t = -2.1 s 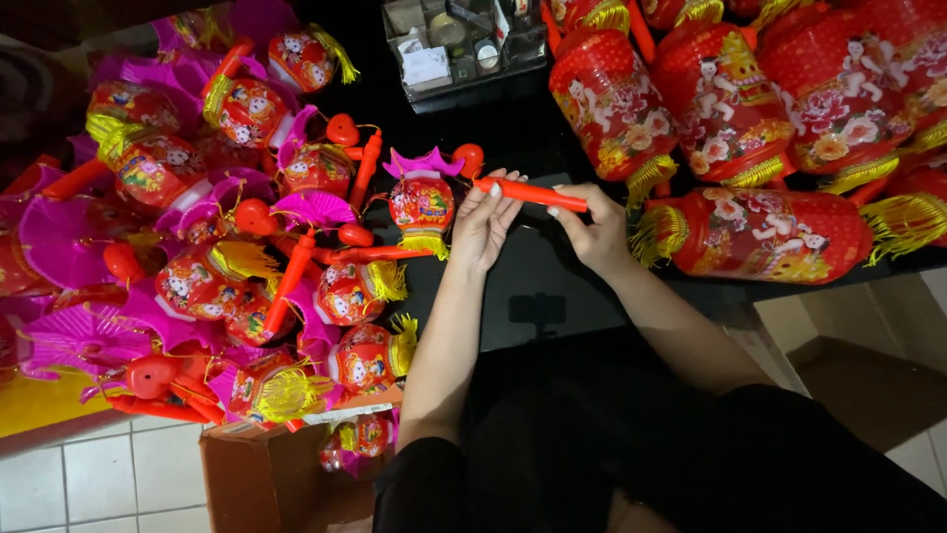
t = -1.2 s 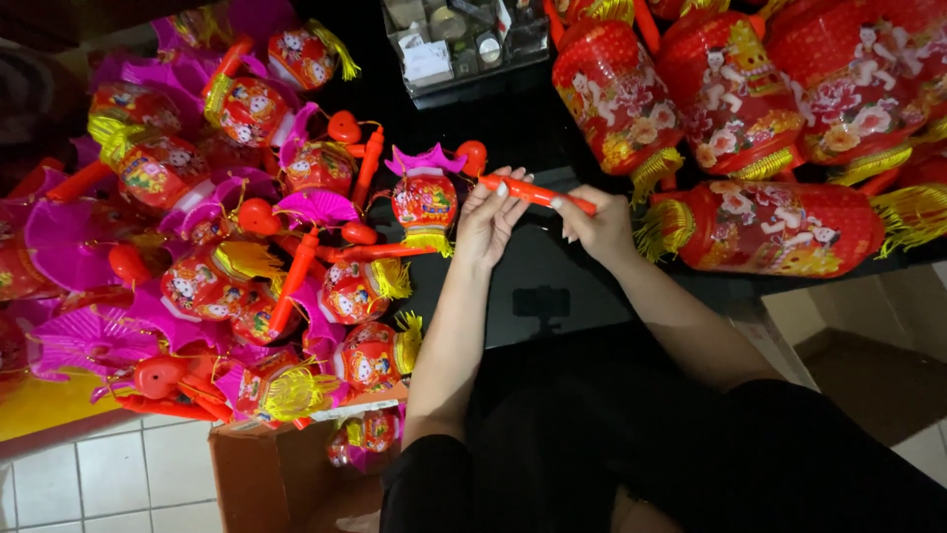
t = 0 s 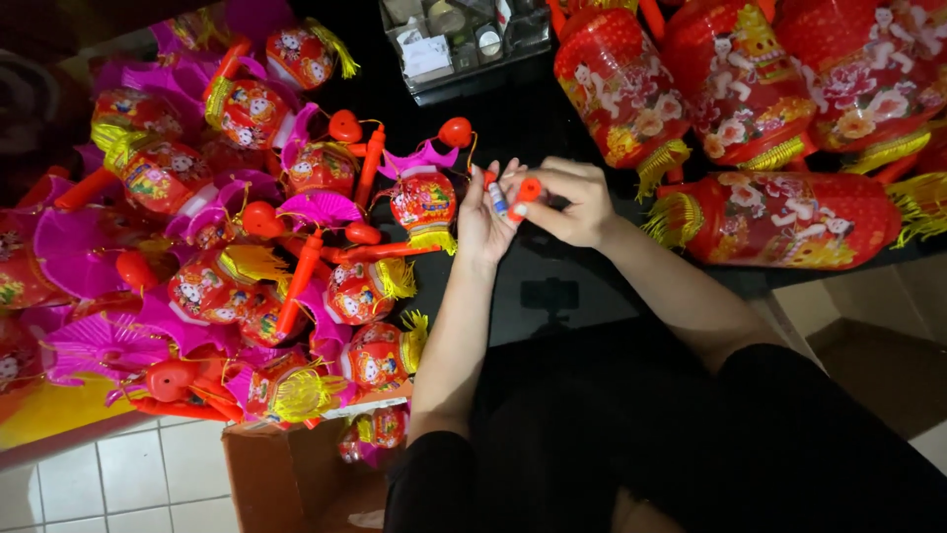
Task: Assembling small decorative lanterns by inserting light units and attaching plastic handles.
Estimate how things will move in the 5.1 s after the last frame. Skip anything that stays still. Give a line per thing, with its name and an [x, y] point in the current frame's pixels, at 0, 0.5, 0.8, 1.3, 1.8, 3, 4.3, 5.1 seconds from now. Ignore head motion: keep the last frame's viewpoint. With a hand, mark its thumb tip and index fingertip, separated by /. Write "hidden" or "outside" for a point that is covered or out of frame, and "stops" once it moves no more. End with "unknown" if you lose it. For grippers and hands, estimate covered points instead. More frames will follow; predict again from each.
red plastic handle tube: [530, 190] [576, 169] [528, 177] [530, 172] [540, 169] [531, 194] [528, 186] [531, 184]
blue and white battery: [499, 200] [510, 198] [507, 190] [531, 186] [524, 177] [531, 164] stops
blue and white battery: [507, 216] [501, 206] [497, 196] [506, 189] [517, 181] [507, 191] stops
left hand: [477, 166]/[497, 165] [496, 167]/[516, 168] [483, 161]/[501, 160] [490, 164]/[504, 159] [483, 168]/[491, 157] [485, 170]/[489, 154] [488, 170]/[484, 154] [502, 173]/[488, 157]
right hand: [514, 197]/[510, 186] [598, 158]/[579, 145] [511, 191]/[517, 157] [521, 195]/[524, 161] [526, 171]/[531, 161] [534, 199]/[534, 186] [535, 198]/[540, 199] [532, 190]/[534, 177]

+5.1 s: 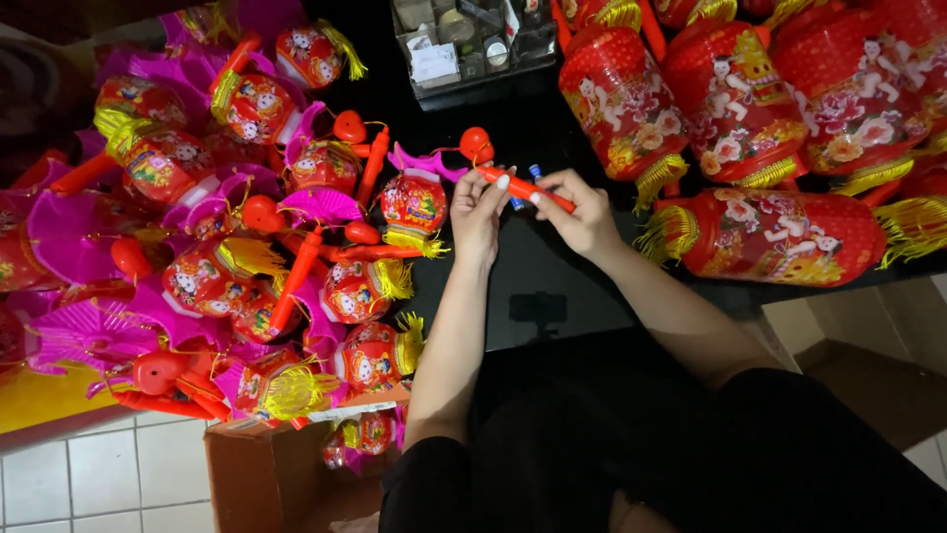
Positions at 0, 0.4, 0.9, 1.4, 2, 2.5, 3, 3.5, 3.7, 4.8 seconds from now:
small red lantern with magenta roof: [413, 201] [413, 201] [413, 201] [413, 201] [413, 201] [455, 168] [469, 252] [327, 407] [307, 423] hidden
red plastic handle tube: [533, 192] [534, 193] [535, 196] [532, 199] [540, 215] [537, 182] [574, 194] [362, 345] [299, 393] hidden
red plastic handle tube: [379, 252] [379, 252] [379, 252] [379, 252] [379, 252] [379, 252] [379, 252] [379, 252] [379, 252] [348, 258]
left hand: [505, 181]/[491, 165] [504, 185]/[492, 165] [506, 183]/[496, 161] [506, 181]/[499, 167] [512, 190]/[505, 167] [540, 223]/[543, 215] [507, 305]/[407, 224] [355, 404]/[303, 391] [308, 431]/[281, 438] [443, 302]/[426, 291]
right hand: [534, 199]/[536, 185] [533, 201]/[531, 186] [530, 205]/[536, 186] [524, 214]/[531, 194] [539, 202]/[533, 220] [548, 180]/[528, 170] [580, 191]/[534, 171] [375, 342]/[354, 326] [326, 401]/[307, 388] [394, 256]/[392, 252]

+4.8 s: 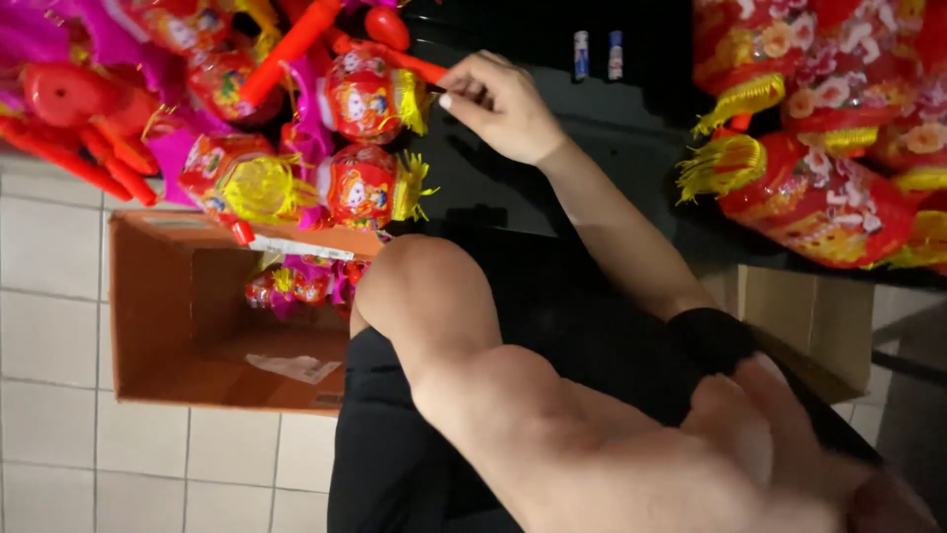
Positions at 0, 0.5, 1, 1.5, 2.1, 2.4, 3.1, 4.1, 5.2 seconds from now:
small red lantern with magenta roof: hidden hidden hidden hidden [611, 33] [599, 61] [619, 74] [631, 102] [647, 116]
red plastic handle tube: [417, 67] [438, 26] hidden hidden outside outside outside outside outside
left hand: [554, 166]/[531, 145] [562, 42]/outside [525, 46]/[437, 46] [574, 74]/outside [582, 24]/[573, 33] [536, 21]/[540, 45] [619, 143]/[613, 46] [589, 94]/[619, 63] [590, 125]/[616, 47]
right hand: [445, 98]/[444, 92] [485, 58]/[534, 35] unknown

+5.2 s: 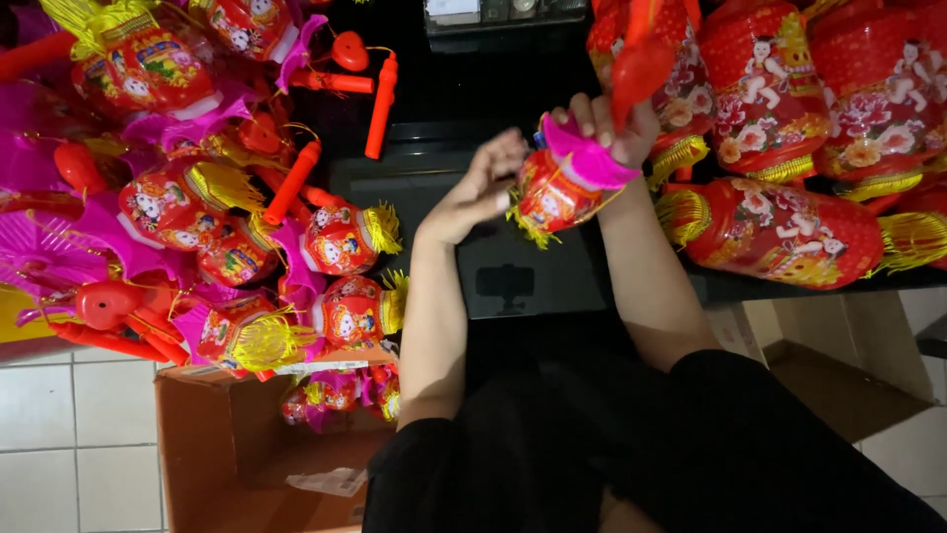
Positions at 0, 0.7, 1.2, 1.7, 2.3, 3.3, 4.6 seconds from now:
small red lantern with magenta roof: [562, 184] [530, 178] [458, 139] [472, 133] [508, 136] [528, 116] [448, 131]
red plastic handle tube: [632, 67] [596, 72] [595, 66] [564, 115] [565, 116] [598, 106] [553, 138]
left hand: [510, 206]/[518, 138] [522, 210]/[525, 148] [444, 163]/[453, 126] [464, 161]/[456, 115] [493, 160]/[488, 132] [514, 183]/[512, 193] [418, 156]/[448, 115]
right hand: [635, 90]/[602, 77] [596, 88]/[562, 93] [570, 86]/[559, 69] [540, 110]/[535, 79] [538, 107]/[542, 90] [573, 91]/[580, 74] [520, 135]/[526, 146]

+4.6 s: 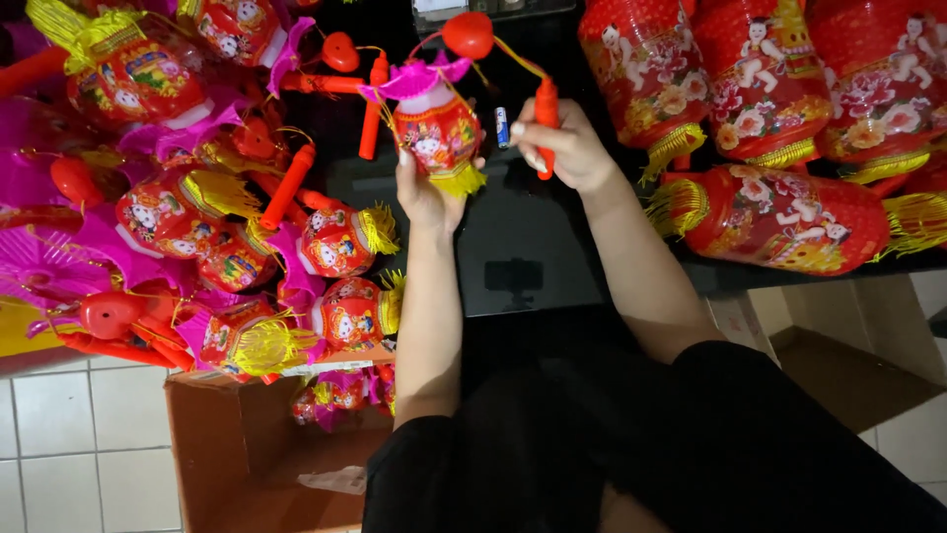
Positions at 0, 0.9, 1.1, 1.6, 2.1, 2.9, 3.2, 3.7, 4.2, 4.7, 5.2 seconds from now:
small red lantern with magenta roof: [436, 127] [487, 133] [471, 128] [400, 127] [412, 163] [396, 158] stops
red plastic handle tube: [546, 130] [565, 109] [560, 112] [520, 129] [533, 156] [538, 155] [537, 161] [519, 134] [522, 131] stops
left hand: [410, 153]/[440, 110] [490, 159]/[482, 119] [463, 151]/[468, 120] [387, 141]/[415, 113] [464, 157]/[381, 148] [511, 116]/[528, 96] [511, 123]/[530, 103] [502, 122]/[512, 101] [492, 119]/[501, 99] [488, 117]/[499, 97] [474, 116]/[487, 97]
right hand: [513, 129]/[519, 139] [531, 99]/[530, 84] [525, 99]/[523, 90] [514, 100]/[493, 90] [530, 122]/[505, 139] [534, 137]/[513, 135] [528, 141]/[510, 144] [528, 135]/[528, 155] [545, 118]/[542, 148] [541, 126]/[551, 137] [539, 129]/[549, 152]

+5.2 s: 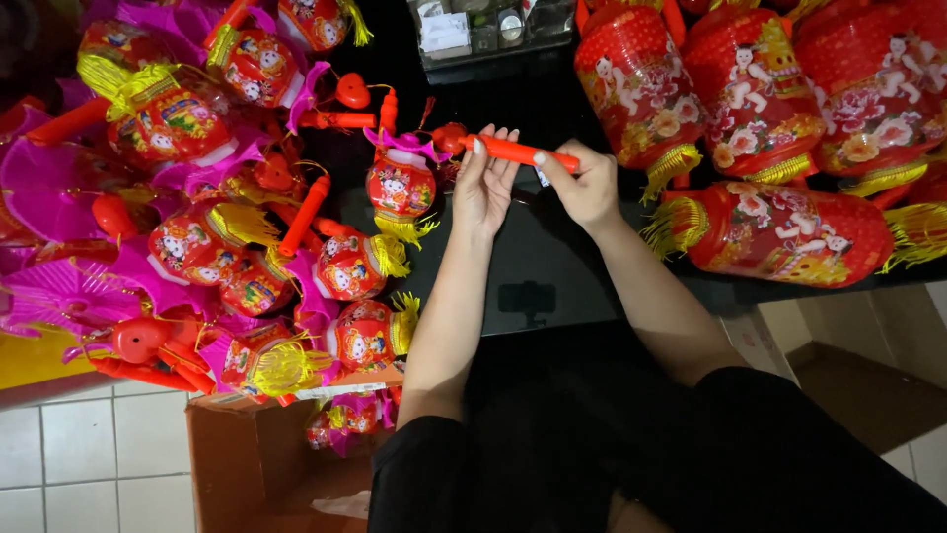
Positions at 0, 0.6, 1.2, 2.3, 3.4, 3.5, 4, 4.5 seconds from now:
red plastic handle tube: [528, 154] [530, 158] [534, 158] [542, 133] [513, 176] [514, 177] [526, 182] [527, 184]
blue and white battery: [542, 176] [542, 176] [542, 176] [542, 176] [545, 165] [552, 146] [575, 123] [575, 122]
left hand: [479, 144]/[490, 127] [481, 146]/[492, 129] [482, 145]/[494, 129] [482, 141]/[506, 136] [490, 147]/[509, 154] [492, 147]/[510, 156] [512, 148]/[532, 170] [514, 148]/[524, 167]
right hand: [539, 154]/[550, 175] [536, 157]/[541, 167] [539, 159]/[548, 134] [544, 149]/[550, 140] [542, 171]/[541, 152] [549, 155]/[554, 138] [571, 133]/[587, 115] [574, 131]/[586, 117]

